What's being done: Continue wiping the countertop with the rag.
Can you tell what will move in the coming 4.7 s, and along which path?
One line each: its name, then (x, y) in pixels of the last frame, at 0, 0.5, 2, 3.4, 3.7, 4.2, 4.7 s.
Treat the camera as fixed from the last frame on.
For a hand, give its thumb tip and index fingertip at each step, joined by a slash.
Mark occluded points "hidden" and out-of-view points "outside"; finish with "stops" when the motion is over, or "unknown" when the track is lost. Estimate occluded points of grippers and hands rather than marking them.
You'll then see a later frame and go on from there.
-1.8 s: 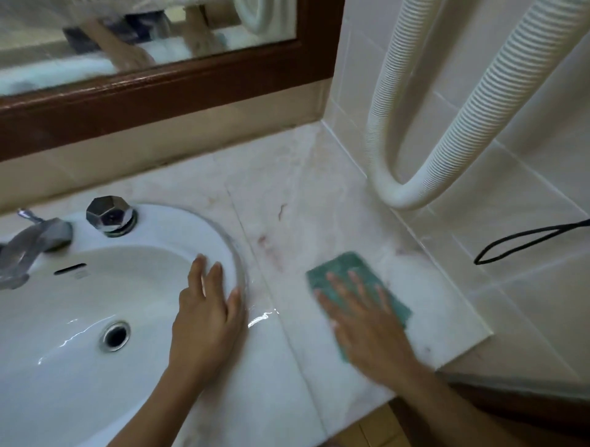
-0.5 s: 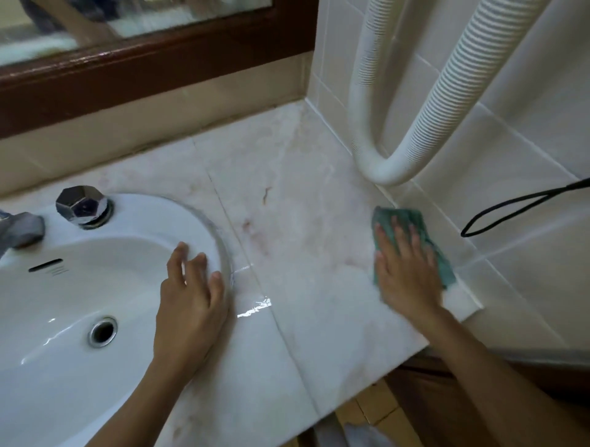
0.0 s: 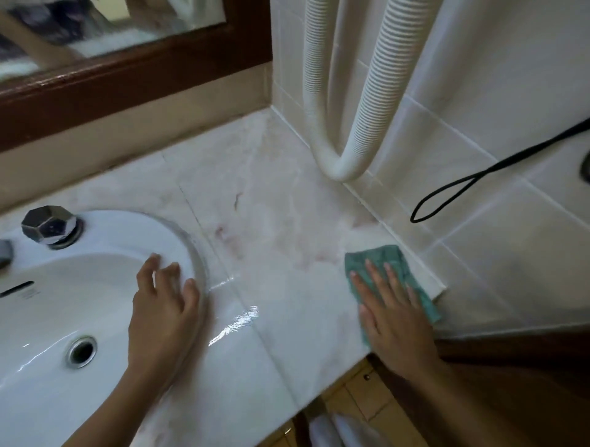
green rag: (389, 288) (396, 297) (253, 152) (246, 331) (324, 264) (212, 409) outside
left hand: (190, 282)/(178, 272) (190, 283)/(178, 272) (186, 253)/(138, 259) (158, 282)/(167, 288) (84, 441)/(85, 418) outside outside
right hand: (364, 305)/(357, 270) (374, 316)/(365, 279) (223, 165)/(226, 143) (222, 379)/(207, 337) (300, 284)/(292, 252) (193, 446)/(188, 382) outside

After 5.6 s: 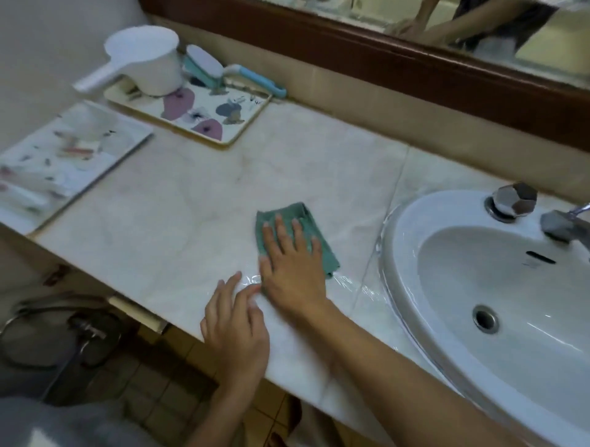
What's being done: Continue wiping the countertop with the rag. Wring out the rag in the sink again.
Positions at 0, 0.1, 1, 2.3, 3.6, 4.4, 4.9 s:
green rag: (295, 241) (283, 295) (323, 240) outside outside outside outside
left hand: (252, 305)/(261, 287) (223, 304)/(232, 290) (185, 241)/(183, 225) (490, 391)/(583, 377) outside outside outside
right hand: (265, 253)/(270, 222) (257, 329)/(248, 290) (299, 260)/(296, 229) outside/(524, 403) outside outside outside

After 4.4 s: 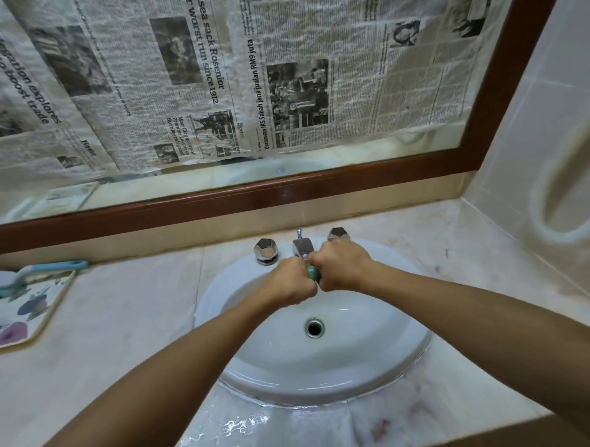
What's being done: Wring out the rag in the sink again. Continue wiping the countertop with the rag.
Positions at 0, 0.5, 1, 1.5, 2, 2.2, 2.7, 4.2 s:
green rag: (313, 273) (322, 265) (325, 272) (317, 290) (255, 338) (193, 373) (127, 337) (135, 399)
left hand: (304, 287)/(304, 288) (305, 269)/(313, 245) (310, 272)/(310, 265) (308, 291)/(306, 289) (222, 320)/(218, 335) (154, 366)/(155, 362) (55, 376)/(57, 361) (51, 365)/(54, 353)
right hand: (319, 270)/(312, 262) (317, 287)/(325, 282) (329, 286)/(334, 279) (329, 292)/(322, 290) (248, 332)/(247, 347) (192, 357)/(179, 366) (102, 355)/(129, 345) (113, 420)/(106, 388)

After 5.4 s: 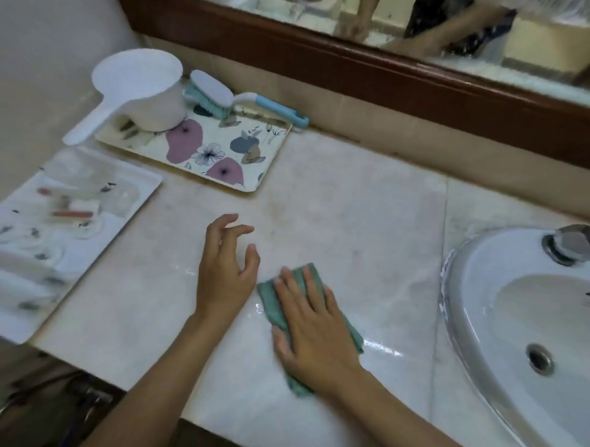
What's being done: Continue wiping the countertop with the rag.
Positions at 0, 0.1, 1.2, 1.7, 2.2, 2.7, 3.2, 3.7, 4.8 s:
green rag: (306, 324) (339, 353) (279, 296) (394, 319) (436, 411) outside outside outside outside
left hand: (249, 249)/(250, 232) (217, 288)/(217, 270) (150, 330)/(158, 312) (156, 330)/(162, 316) (341, 381)/(351, 355) (349, 383)/(354, 353) outside outside outside
right hand: (276, 326)/(276, 281) (308, 362)/(298, 319) (252, 286)/(270, 250) (373, 299)/(391, 272) (405, 386)/(419, 340) outside/(508, 445) outside outside outside

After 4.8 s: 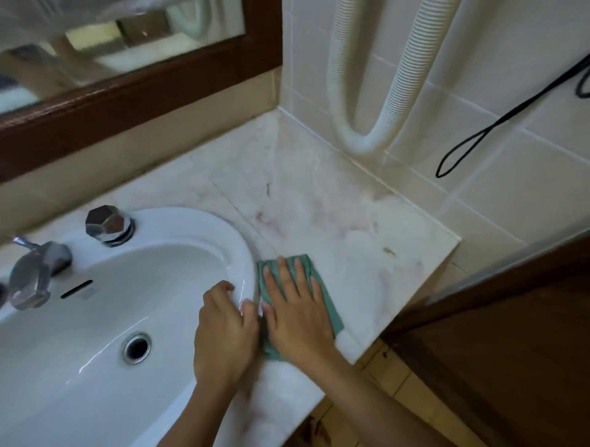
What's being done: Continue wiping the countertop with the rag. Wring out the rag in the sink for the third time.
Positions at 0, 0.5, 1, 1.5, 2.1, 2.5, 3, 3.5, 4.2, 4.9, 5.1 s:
green rag: (296, 304) (353, 202) (266, 206) (318, 288) outside outside (38, 442) outside outside outside outside
left hand: (244, 299)/(230, 284) (243, 299)/(229, 284) (248, 298)/(232, 286) (249, 307)/(237, 293) outside/(119, 439) outside/(19, 402) outside outside outside outside outside
right hand: (268, 303)/(271, 268) (331, 195)/(340, 176) (247, 216)/(232, 198) (291, 293)/(290, 264) (129, 432)/(107, 433) outside outside outside outside outside (6, 348)/(7, 344)

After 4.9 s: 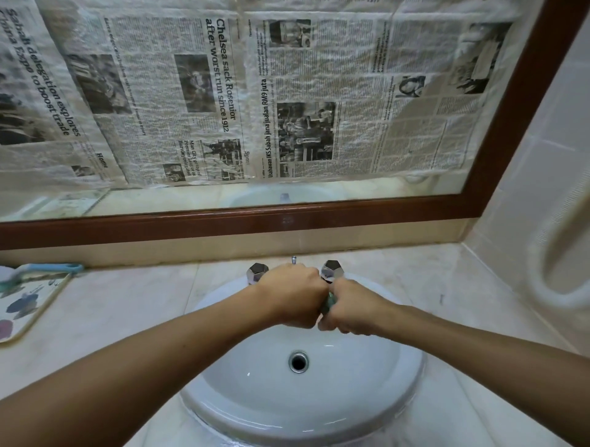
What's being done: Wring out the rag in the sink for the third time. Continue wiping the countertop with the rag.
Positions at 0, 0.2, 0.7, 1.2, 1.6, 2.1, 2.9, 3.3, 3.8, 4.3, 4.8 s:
green rag: (330, 300) (325, 302) (320, 314) (321, 304) (310, 305) (305, 314) (297, 321) (306, 321) (349, 369) (457, 412) (538, 430)
left hand: (311, 298)/(310, 296) (306, 299)/(306, 302) (302, 319)/(301, 297) (307, 283)/(303, 282) (295, 306)/(296, 305) (293, 318)/(295, 315) (297, 348)/(289, 336) (308, 341)/(304, 340) (321, 359)/(319, 351) (444, 381)/(439, 376) (511, 392)/(512, 386)
right hand: (326, 325)/(332, 312) (332, 306)/(331, 305) (317, 326)/(323, 321) (317, 343)/(340, 313) (319, 314)/(319, 312) (316, 321)/(311, 321) (296, 329)/(300, 310) (309, 330)/(311, 309) (339, 386)/(358, 382) (453, 419)/(455, 416) (532, 420)/(509, 409)

